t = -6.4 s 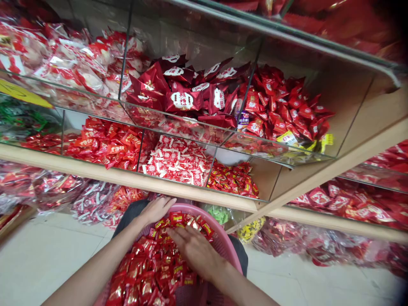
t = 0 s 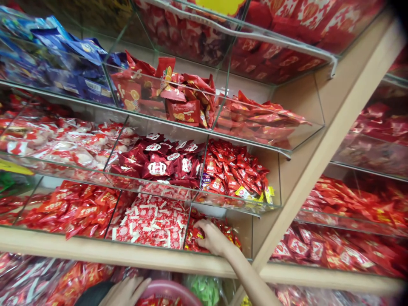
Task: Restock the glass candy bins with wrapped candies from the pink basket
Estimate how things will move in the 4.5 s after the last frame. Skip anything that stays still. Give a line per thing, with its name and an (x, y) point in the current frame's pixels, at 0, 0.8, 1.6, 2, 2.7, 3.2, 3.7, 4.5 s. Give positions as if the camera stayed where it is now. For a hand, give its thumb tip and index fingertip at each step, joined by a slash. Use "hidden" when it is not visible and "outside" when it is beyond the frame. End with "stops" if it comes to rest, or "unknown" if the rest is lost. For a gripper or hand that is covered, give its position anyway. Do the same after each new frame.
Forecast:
pink plastic basket: (166, 294) (162, 302) (162, 303) (161, 303) (162, 301) (162, 305) outside outside
right hand: (198, 241)/(194, 229) (197, 232)/(192, 224) (197, 232)/(190, 224) (189, 237)/(188, 228) (190, 223)/(191, 212) (195, 225)/(192, 215) (203, 233)/(200, 220) outside/(165, 300)

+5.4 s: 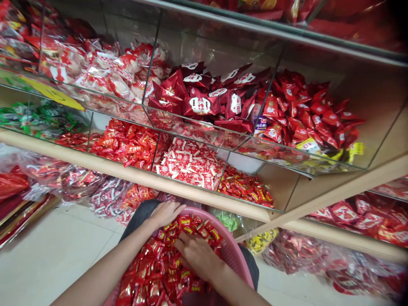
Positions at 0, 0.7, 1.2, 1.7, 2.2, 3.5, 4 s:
pink plastic basket: (182, 268) (180, 266) (183, 257) (188, 243) (190, 239) stops
right hand: (181, 251)/(178, 248) (179, 243)/(179, 233) (179, 236)/(179, 228) (180, 236)/(183, 225) (249, 190)/(250, 186) (241, 184)/(238, 186) (250, 192)/(241, 184)

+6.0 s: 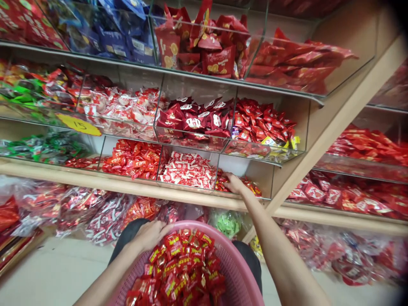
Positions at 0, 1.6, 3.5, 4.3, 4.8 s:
pink plastic basket: (186, 274) (182, 294) (184, 274) (190, 236) (193, 231)
left hand: (173, 225)/(164, 237) (193, 224)/(186, 233) (194, 222)/(185, 234) (191, 212)/(186, 222) unknown
right hand: (225, 183)/(221, 176) (208, 269)/(201, 268) (224, 255)/(220, 237) (228, 238)/(227, 232) (217, 164)/(215, 162)

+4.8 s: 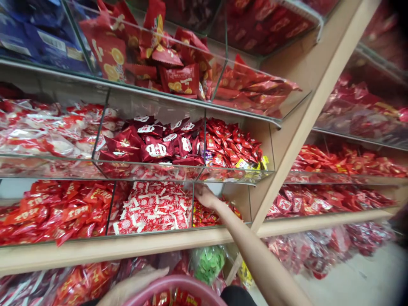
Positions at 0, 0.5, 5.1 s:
pink plastic basket: (169, 303) (173, 291) hidden
right hand: (194, 190)/(190, 188) (191, 194)/(189, 194) (205, 210)/(203, 202)

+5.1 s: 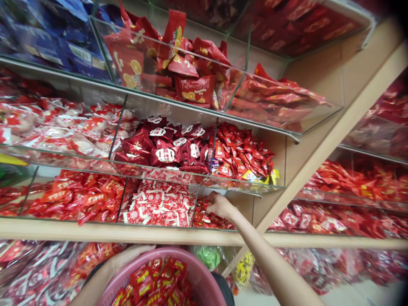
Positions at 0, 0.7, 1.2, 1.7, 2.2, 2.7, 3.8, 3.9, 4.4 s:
pink plastic basket: hidden hidden hidden (161, 300) outside outside outside stops
handful of red wrapped candies: hidden hidden (203, 205) (202, 212) (212, 237) (167, 288) hidden hidden hidden
right hand: (207, 212)/(206, 203) (201, 216)/(204, 208) (202, 210)/(199, 205) (203, 218)/(196, 205) (208, 245)/(200, 226) (170, 298)/(157, 273) outside/(184, 300) (203, 303)/(192, 285) (202, 292)/(188, 271)

